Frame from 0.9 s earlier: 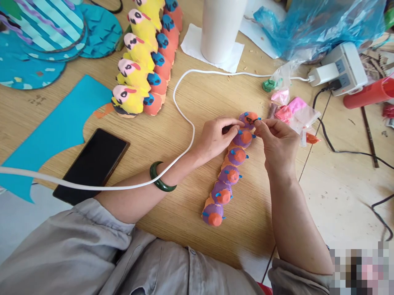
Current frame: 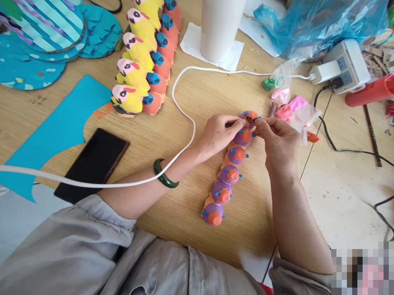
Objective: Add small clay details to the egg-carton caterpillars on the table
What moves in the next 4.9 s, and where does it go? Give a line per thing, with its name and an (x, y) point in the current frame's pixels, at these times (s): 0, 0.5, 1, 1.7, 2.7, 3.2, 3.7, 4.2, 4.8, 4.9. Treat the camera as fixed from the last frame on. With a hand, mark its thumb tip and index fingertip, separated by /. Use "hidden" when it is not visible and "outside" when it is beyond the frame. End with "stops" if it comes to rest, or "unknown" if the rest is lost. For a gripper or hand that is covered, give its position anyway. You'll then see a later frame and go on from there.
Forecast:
small wooden sculpting stick: (254, 133) (256, 130) (255, 131) (256, 132) (251, 124) (248, 120) (271, 119) (263, 147) (250, 175) (252, 176)
black clay lump: (228, 125) (229, 126) (231, 128) (229, 126) (228, 124) (228, 125) (228, 125) (225, 125) (220, 164) (220, 166)
left hand: (245, 120)/(247, 132) (254, 117)/(253, 127) (250, 123)/(250, 134) (249, 123)/(251, 128) (247, 121)/(244, 130) (246, 121)/(245, 130) (251, 119)/(247, 129) (257, 119)/(254, 129) (248, 164)/(250, 165) (247, 167)/(248, 166)
right hand: (257, 117)/(254, 125) (258, 118)/(255, 127) (258, 121)/(255, 129) (261, 122)/(256, 124) (251, 121)/(247, 119) (248, 119)/(248, 119) (261, 118)/(262, 118) (272, 137)/(268, 133) (250, 176)/(248, 166) (247, 178)/(245, 167)

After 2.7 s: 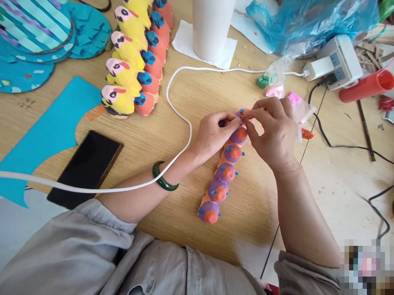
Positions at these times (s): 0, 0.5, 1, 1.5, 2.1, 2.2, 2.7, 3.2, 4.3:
small wooden sculpting stick: (245, 122) (242, 118) (264, 117) (256, 144) (244, 173) (246, 174) (246, 174) (242, 180) (242, 180)
black clay lump: (222, 123) (223, 123) (222, 123) (218, 124) (214, 164) (215, 165) (214, 167) (210, 164) (209, 163)
left hand: (241, 119)/(239, 128) (241, 119)/(240, 128) (245, 117)/(241, 127) (249, 117)/(247, 127) (242, 163)/(244, 163) (241, 166)/(243, 164) (240, 168)/(242, 168) (237, 161)/(239, 167) (235, 159)/(238, 163)
right hand: (245, 119)/(241, 117) (242, 117)/(242, 117) (254, 116)/(255, 116) (266, 134)/(262, 131) (245, 174)/(242, 165) (242, 176)/(239, 166) (238, 175)/(242, 160) (259, 168)/(246, 174) (260, 166)/(248, 176)

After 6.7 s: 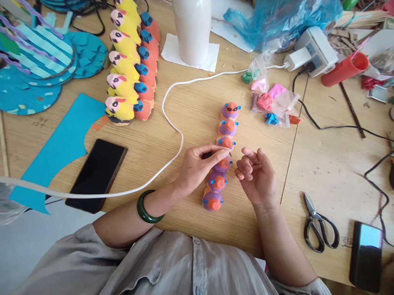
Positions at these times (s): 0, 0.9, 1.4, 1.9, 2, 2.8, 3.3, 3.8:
tiny black clay strip: (231, 154) (240, 157) (241, 156) (239, 155) (239, 156) (236, 157) stops
left hand: (229, 151)/(228, 153) (229, 152)/(234, 151) (227, 150)/(232, 149) (228, 150)/(232, 150) (229, 151)/(233, 151) (234, 161)/(237, 154) (232, 156)/(232, 159) (230, 153)/(235, 153)
right hand: (259, 146)/(243, 151) (243, 153)/(235, 163) (242, 153)/(236, 163) (242, 152)/(237, 162) (241, 153)/(237, 163) (238, 154)/(235, 169) (245, 152)/(236, 160) (237, 155)/(236, 162)

